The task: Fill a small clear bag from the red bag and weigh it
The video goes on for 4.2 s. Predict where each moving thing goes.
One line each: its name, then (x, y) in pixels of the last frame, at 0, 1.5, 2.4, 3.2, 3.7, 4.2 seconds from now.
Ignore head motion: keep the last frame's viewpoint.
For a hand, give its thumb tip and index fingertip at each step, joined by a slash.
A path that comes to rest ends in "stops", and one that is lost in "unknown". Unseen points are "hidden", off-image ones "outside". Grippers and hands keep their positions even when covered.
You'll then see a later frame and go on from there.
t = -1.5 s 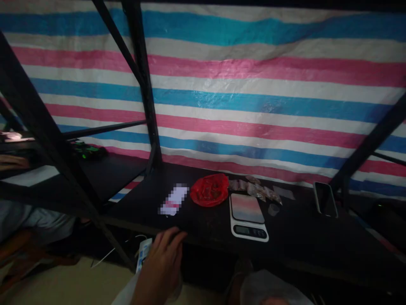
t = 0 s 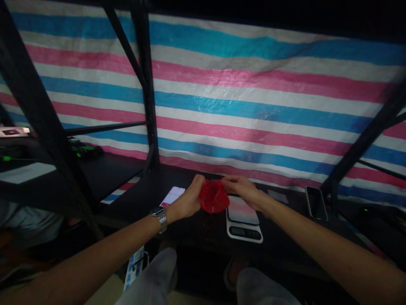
left hand: (205, 198)/(208, 191) (203, 209)/(207, 189) (204, 211)/(207, 200) unknown
right hand: (220, 181)/(219, 184) (225, 185)/(215, 183) (242, 177)/(235, 172) (259, 198)/(254, 191) (253, 181)/(250, 184) (218, 215)/(223, 210)

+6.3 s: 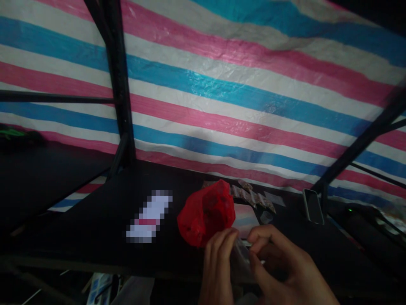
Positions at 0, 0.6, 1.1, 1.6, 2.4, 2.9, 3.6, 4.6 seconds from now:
small clear zip bag: (242, 256) (235, 250) (189, 235) (175, 212) (205, 202) (196, 200) (199, 202) (199, 206)
left hand: (246, 272)/(234, 236) (243, 248)/(243, 244) (201, 226)/(199, 223) (184, 203)/(180, 201) (203, 205)/(205, 202) (198, 201)/(198, 203) (201, 203)/(201, 199) (208, 206)/(208, 209)
right hand: (246, 250)/(247, 249) (255, 230)/(253, 224) (264, 213)/(268, 211) (215, 211)/(210, 208) (219, 211)/(218, 208) (217, 207)/(215, 207) (215, 213)/(213, 210) (216, 211)/(210, 209)

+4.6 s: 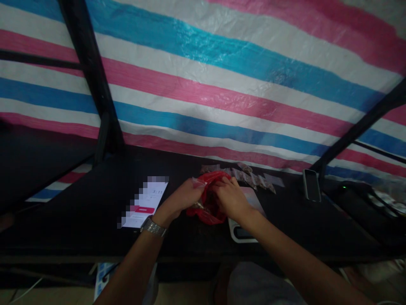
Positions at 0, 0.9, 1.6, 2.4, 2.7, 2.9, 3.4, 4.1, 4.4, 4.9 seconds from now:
small clear zip bag: (199, 191) (192, 190) (193, 189) (194, 190) (194, 188) (196, 189) (186, 186) (241, 210) (249, 201) (252, 198)
small clear scoop cup: hidden (208, 197) (205, 187) (200, 185) (202, 181) (202, 182) (211, 185) hidden hidden hidden
left hand: (208, 190)/(208, 193) (200, 189)/(195, 184) (196, 194)/(200, 175) (195, 193)/(196, 183) (201, 191)/(196, 180) (201, 191)/(197, 178) (191, 183)/(187, 172) (228, 199)/(237, 184) (227, 198)/(236, 195) (239, 207)/(249, 208)
right hand: (216, 194)/(210, 193) (211, 202)/(205, 196) (203, 193)/(193, 183) (199, 194)/(190, 186) (203, 188)/(190, 179) (208, 184)/(184, 178) (213, 187)/(205, 181) (243, 191)/(239, 198) (251, 185)/(248, 190) (277, 183)/(272, 183)

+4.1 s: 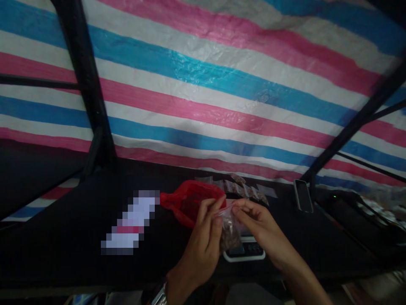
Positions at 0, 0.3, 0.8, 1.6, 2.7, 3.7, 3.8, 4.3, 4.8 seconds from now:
red plastic bag: (192, 202) (192, 202) (192, 202) (192, 202) (192, 202) (192, 202) (192, 202) (196, 205) (189, 216)
small clear zip bag: (229, 227) (240, 215) (243, 212) (243, 212) (242, 217) (239, 217) (241, 217) (260, 190) (259, 194)
left hand: (218, 215)/(227, 198) (218, 213)/(227, 210) (230, 223)/(239, 223) (223, 228)/(235, 228) (234, 210)/(233, 210) (232, 209)/(234, 212) (233, 209)/(237, 209) (180, 203)/(163, 190) (174, 211)/(172, 205)
right hand: (231, 206)/(228, 213) (242, 198)/(240, 204) (268, 195)/(265, 195) (249, 194)/(244, 193) (245, 205)/(247, 198) (243, 206)/(246, 196) (249, 202)/(251, 193) (253, 181)/(253, 180) (204, 210)/(198, 197)

